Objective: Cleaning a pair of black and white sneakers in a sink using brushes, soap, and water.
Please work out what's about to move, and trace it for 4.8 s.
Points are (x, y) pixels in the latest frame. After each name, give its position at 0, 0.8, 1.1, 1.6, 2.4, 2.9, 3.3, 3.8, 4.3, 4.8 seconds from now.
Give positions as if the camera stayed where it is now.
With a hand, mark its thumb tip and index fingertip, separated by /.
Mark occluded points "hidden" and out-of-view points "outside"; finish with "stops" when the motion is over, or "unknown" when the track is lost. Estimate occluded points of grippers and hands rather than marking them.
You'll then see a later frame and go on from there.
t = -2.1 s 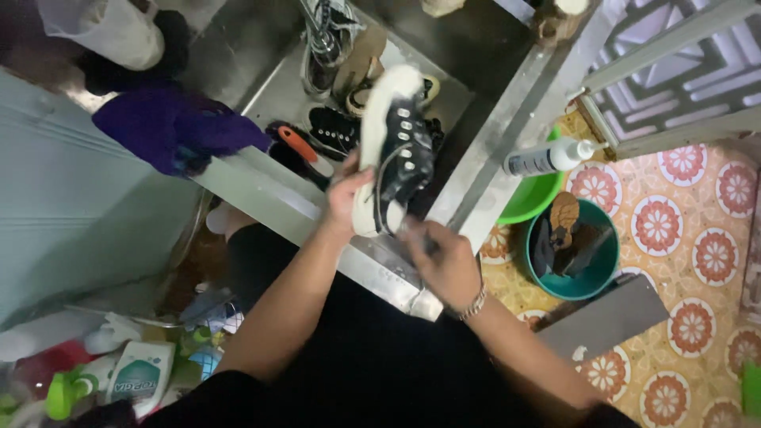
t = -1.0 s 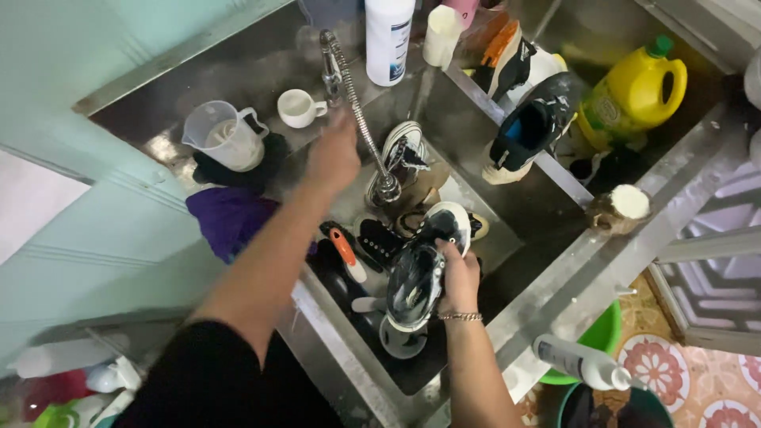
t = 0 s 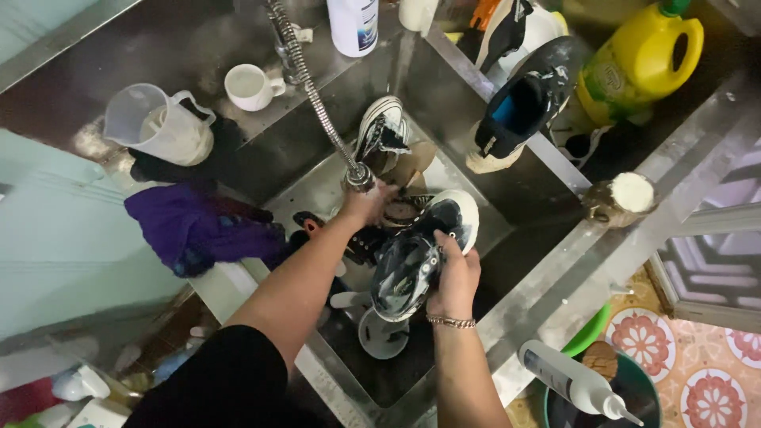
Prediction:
black canvas sneaker with white sole: (420, 256) (406, 254) (405, 253) (408, 242) (421, 234) (423, 227) (429, 214) (438, 206) (436, 206) (443, 216)
flexible chrome spray faucet: (323, 119) (349, 117) (362, 117) (373, 115) (372, 116) (374, 117) (375, 119) (375, 126) (365, 132) (355, 140)
left hand: (381, 177)/(389, 185) (357, 158)/(393, 162) (378, 158)/(414, 157) (385, 152)/(423, 154) (385, 152)/(424, 155) (389, 151)/(425, 157) (386, 153)/(424, 160) (382, 154)/(423, 165) (368, 159)/(409, 171) (352, 170)/(396, 175)
right hand: (440, 234)/(442, 231) (425, 228)/(424, 228) (418, 227)/(417, 222) (417, 220)/(421, 209) (436, 216)/(445, 209) (439, 209)/(444, 202) (444, 197)/(450, 193) (451, 193)/(460, 189) (449, 197)/(461, 192) (459, 211)/(469, 208)

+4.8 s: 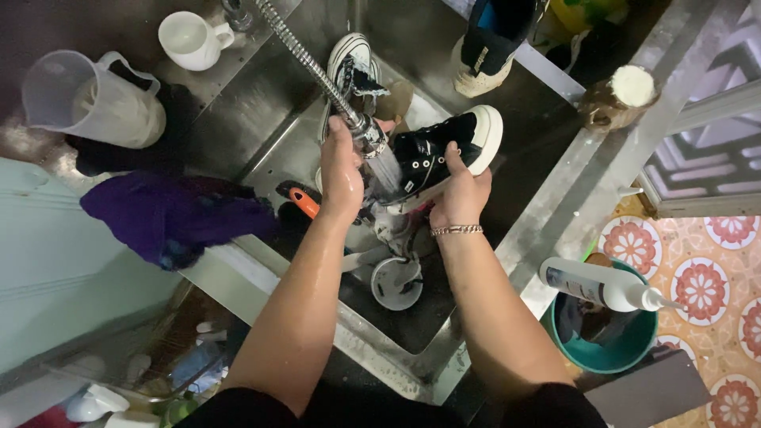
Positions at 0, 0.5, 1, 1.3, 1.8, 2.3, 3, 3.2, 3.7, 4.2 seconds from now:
black canvas sneaker with white sole: (434, 155) (452, 155) (429, 169) (418, 179) (431, 151) (414, 186) (397, 191) (395, 193) (388, 185) (372, 185)
flexible chrome spray faucet: (327, 83) (323, 89) (332, 86) (331, 88) (332, 89) (316, 96) (307, 75) stops
left hand: (331, 119)/(378, 118) (333, 117)/(371, 118) (337, 112)/(375, 113) (337, 112)/(376, 113) (342, 113)/(368, 124) (342, 111)/(382, 113) (397, 168)/(362, 98) (394, 167)/(364, 95) (374, 160)/(370, 98) (352, 151)/(351, 99)
right hand: (451, 145)/(460, 140) (474, 143)/(479, 136) (456, 151)/(450, 148) (448, 154)/(442, 152) (430, 164)/(462, 145) (427, 161)/(444, 151) (423, 159)/(425, 144) (406, 152)/(421, 143) (410, 186)/(406, 154) (395, 165)/(397, 145)

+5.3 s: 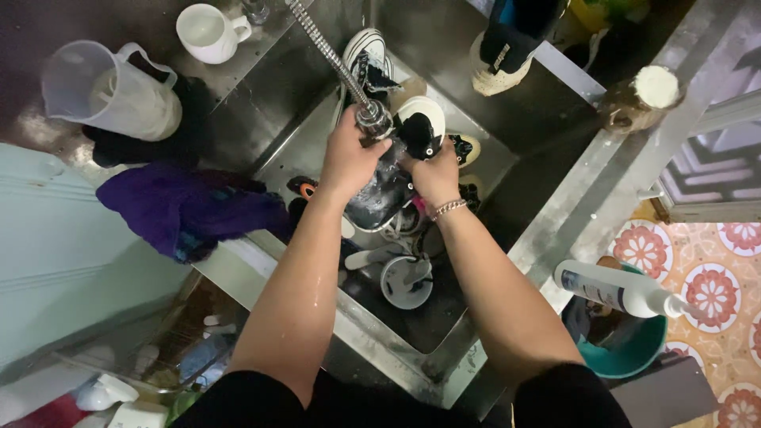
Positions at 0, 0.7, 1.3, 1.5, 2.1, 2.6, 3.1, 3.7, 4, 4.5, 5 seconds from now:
black canvas sneaker with white sole: (395, 169) (385, 163) (397, 152) (404, 150) (427, 151) (486, 146) (441, 207) (402, 174) (404, 154) stops
flexible chrome spray faucet: (339, 68) (339, 68) (339, 68) (339, 68) (339, 68) (339, 68) (339, 68) (332, 48) (322, 37) (322, 33) (327, 36)
left hand: (389, 142)/(373, 105) (368, 137)/(369, 139) (372, 151)/(365, 148) (369, 162)/(376, 143) (397, 160)/(386, 145) (416, 164)/(420, 131) (377, 149)/(383, 136) (367, 97)/(384, 123) (370, 99)/(381, 123) (373, 99)/(381, 127) (372, 99)/(380, 132)
right hand: (400, 158)/(416, 140) (392, 148)/(409, 132) (407, 138)/(417, 132) (418, 139)/(426, 132) (442, 148)/(455, 147) (497, 142)/(535, 141) (485, 212)/(484, 187) (421, 156)/(431, 146) (426, 128)/(414, 136) stops

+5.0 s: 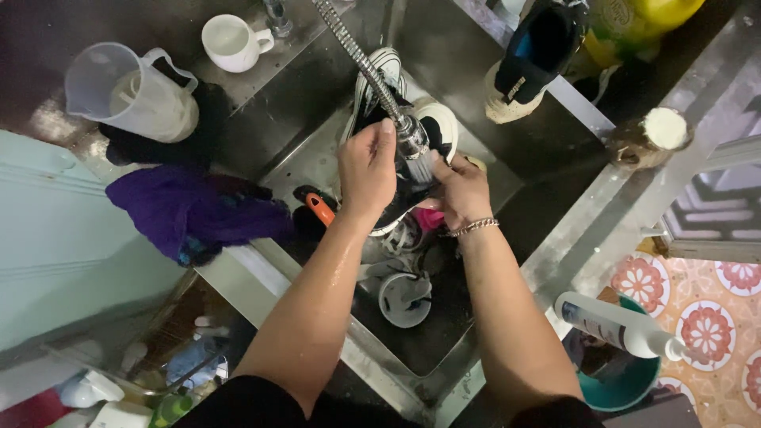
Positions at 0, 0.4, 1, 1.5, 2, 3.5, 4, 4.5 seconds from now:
black canvas sneaker with white sole: (411, 170) (419, 159) (426, 155) (421, 160) (420, 163) (434, 148) (442, 145) (402, 194)
flexible chrome spray faucet: (373, 77) (374, 81) (355, 90) (346, 91) (345, 91) (353, 93) (362, 96) (372, 92)
left hand: (390, 121)/(395, 152) (387, 119)/(390, 149) (360, 111)/(375, 142) (352, 109)/(363, 141) (352, 112)/(361, 141) (360, 114)/(366, 133) (371, 114)/(372, 146) (381, 115)/(386, 133)
right hand: (434, 153)/(426, 154) (448, 144)/(438, 147) (455, 146)/(446, 149) (452, 148)/(445, 151) (452, 149)/(442, 156) (442, 147)/(457, 131) (444, 158)/(474, 125) (431, 163)/(429, 172)

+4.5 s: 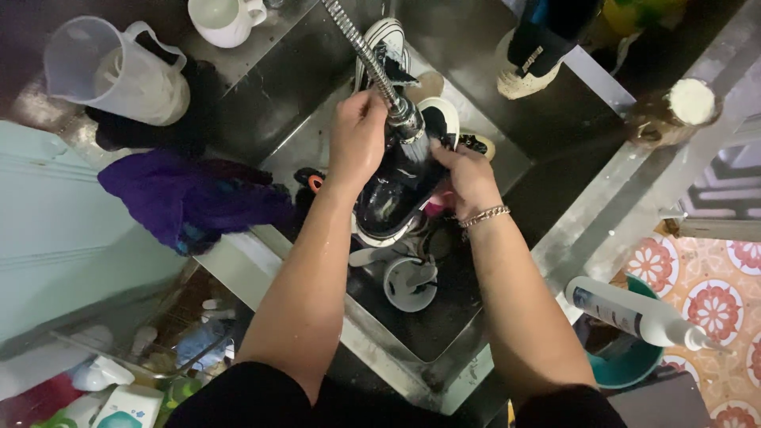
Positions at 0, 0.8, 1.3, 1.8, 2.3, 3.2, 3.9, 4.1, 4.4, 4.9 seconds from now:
black canvas sneaker with white sole: (404, 176) (407, 173) (403, 179) (399, 190) (437, 151) (449, 159) (406, 284) (438, 344) (550, 395) (544, 306)
flexible chrome spray faucet: (371, 65) (375, 63) (373, 61) (367, 57) (360, 49) (347, 67) stops
left hand: (381, 91)/(387, 112) (385, 93)/(388, 114) (384, 94)/(388, 113) (381, 97)/(382, 114) (377, 96)/(388, 108) (405, 124)/(431, 132) (392, 193)/(410, 192) (358, 206)/(403, 218) (367, 194)/(369, 191) (390, 217)/(391, 217)
right hand: (435, 144)/(432, 153) (433, 139)/(428, 139) (425, 147)/(419, 145) (423, 157)/(416, 159) (455, 136)/(467, 122) (481, 169)/(520, 141) (423, 353)/(457, 297) (476, 398)/(461, 345) outside/(562, 413) (567, 311)/(554, 303)

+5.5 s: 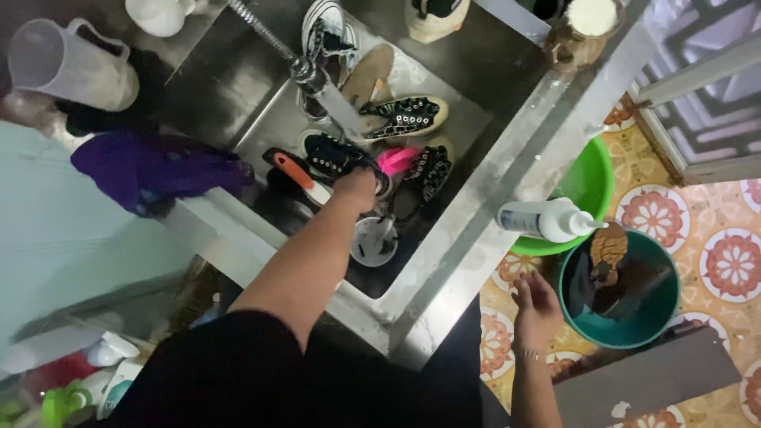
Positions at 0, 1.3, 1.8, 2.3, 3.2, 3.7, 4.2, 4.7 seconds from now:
bunch of wet shoelaces: (377, 184) (347, 199) (362, 174) (358, 188) (321, 181) (370, 172) (370, 206) (359, 234)
left hand: (365, 195)/(367, 178) (292, 108)/(290, 90) unknown
right hand: (519, 284)/(531, 272) (362, 191)/(367, 182) (376, 151)/(392, 148) (373, 214)/(395, 184) (347, 174)/(342, 166) (389, 205)/(393, 193) (389, 211)/(379, 198) (399, 227)/(381, 227)

